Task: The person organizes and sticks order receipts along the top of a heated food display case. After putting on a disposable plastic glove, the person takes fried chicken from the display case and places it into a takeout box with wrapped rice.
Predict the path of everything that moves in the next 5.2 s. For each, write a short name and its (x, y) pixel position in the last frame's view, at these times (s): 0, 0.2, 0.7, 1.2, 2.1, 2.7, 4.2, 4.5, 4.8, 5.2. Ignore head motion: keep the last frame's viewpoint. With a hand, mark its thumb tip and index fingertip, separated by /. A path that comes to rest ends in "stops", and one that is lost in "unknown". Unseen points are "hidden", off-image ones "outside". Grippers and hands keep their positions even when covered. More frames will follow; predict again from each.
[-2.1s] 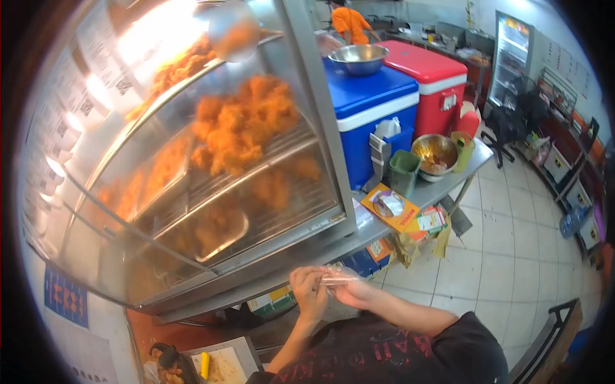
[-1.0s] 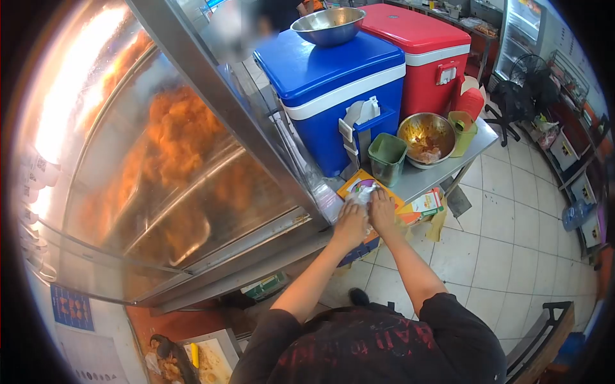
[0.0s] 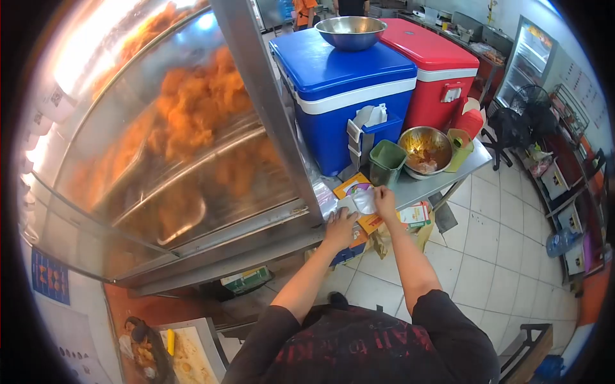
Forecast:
short printed order receipt: hidden hidden hidden hidden hidden hidden (336, 249) (340, 247) (236, 236) (105, 205)
clear disposable plastic glove: (360, 202) (356, 202) (368, 224) (273, 218) (269, 275) (233, 323) (293, 290) (295, 296) (247, 295) (148, 308)
left hand: (352, 231)/(356, 215) (354, 232)/(357, 216) (348, 229)/(317, 193) (230, 217)/(253, 221) (272, 276)/(269, 274) (208, 297)/(213, 309) (292, 268)/(293, 266) (293, 279)/(302, 277) (225, 232)/(240, 224) (110, 218)/(115, 200)
right hand: (371, 190)/(374, 192) (366, 199)/(371, 198) (366, 210)/(370, 226) (306, 212)/(290, 209) (251, 256)/(270, 272) (230, 314)/(216, 304) (349, 243)/(340, 243) (345, 254)/(352, 246) (266, 262)/(250, 249) (77, 182)/(70, 150)

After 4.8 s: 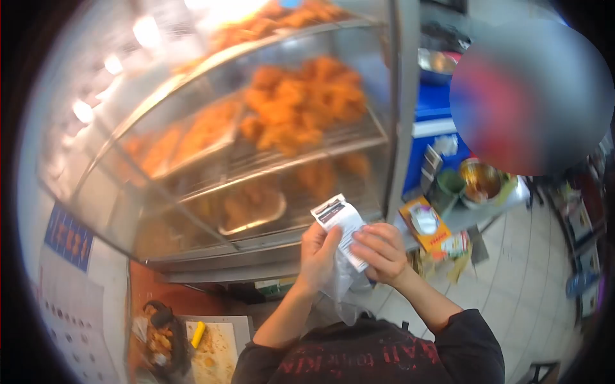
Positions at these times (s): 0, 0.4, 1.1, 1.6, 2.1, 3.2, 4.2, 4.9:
short printed order receipt: (344, 230) (266, 165) outside outside outside hidden hidden hidden
clear disposable plastic glove: (343, 288) (267, 289) (302, 107) (314, 111) (310, 101) (278, 312) (246, 281) (285, 262)
left hand: (334, 225)/(347, 220) (281, 175)/(284, 160) outside outside outside (247, 266)/(236, 250) (244, 262)/(269, 249) (255, 270)/(249, 265)
right hand: (365, 258)/(356, 244) (272, 117)/(267, 79) unknown

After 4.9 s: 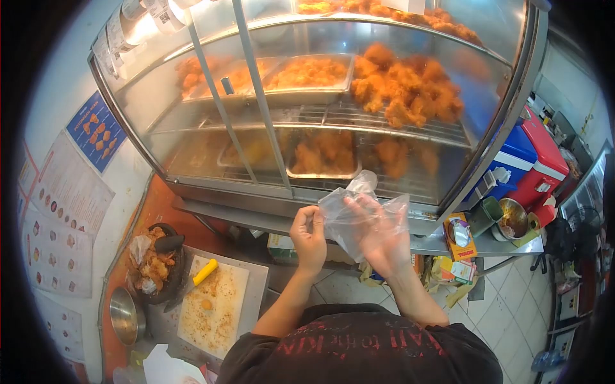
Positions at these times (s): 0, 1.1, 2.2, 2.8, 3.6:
clear disposable plastic glove: (367, 217) (437, 222) hidden hidden hidden
sliding glass display case door: (375, 101) (375, 101) (244, 75) (211, 69) (219, 132)
left hand: (329, 216)/(319, 211) (411, 283)/(421, 277) (343, 169)/(325, 144) (286, 180)/(261, 159) (277, 243)/(275, 234)
right hand: (409, 204)/(362, 194) (441, 196)/(447, 182) (413, 153)/(408, 142) (303, 96)/(304, 89) (307, 86)/(310, 86)

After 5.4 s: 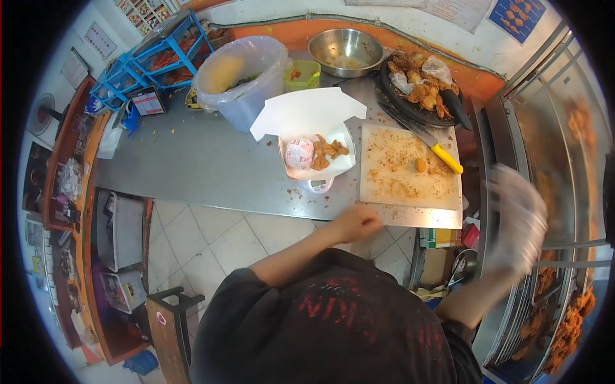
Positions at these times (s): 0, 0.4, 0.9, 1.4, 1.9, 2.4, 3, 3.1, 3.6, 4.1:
small fried chicken piece: hidden hidden hidden hidden hidden (507, 214) (315, 161) (315, 161) hidden hidden
left hand: (372, 227)/(369, 227) (410, 279)/(402, 281) (411, 274)/(408, 271) (331, 254)/(324, 253) (336, 252)/(330, 254) (322, 246)/(315, 246) (312, 248)/(305, 247) (317, 249)/(310, 247) (461, 313)/(463, 308) unknown
right hand: (511, 194)/(512, 179) (584, 275)/(592, 269) (582, 266)/(575, 273) (578, 260)/(572, 263) (575, 258)/(571, 259) (515, 215)/(517, 205) (461, 244)/(461, 243) (464, 264)/(462, 265) (468, 326)/(466, 326) (477, 350)/(476, 347)

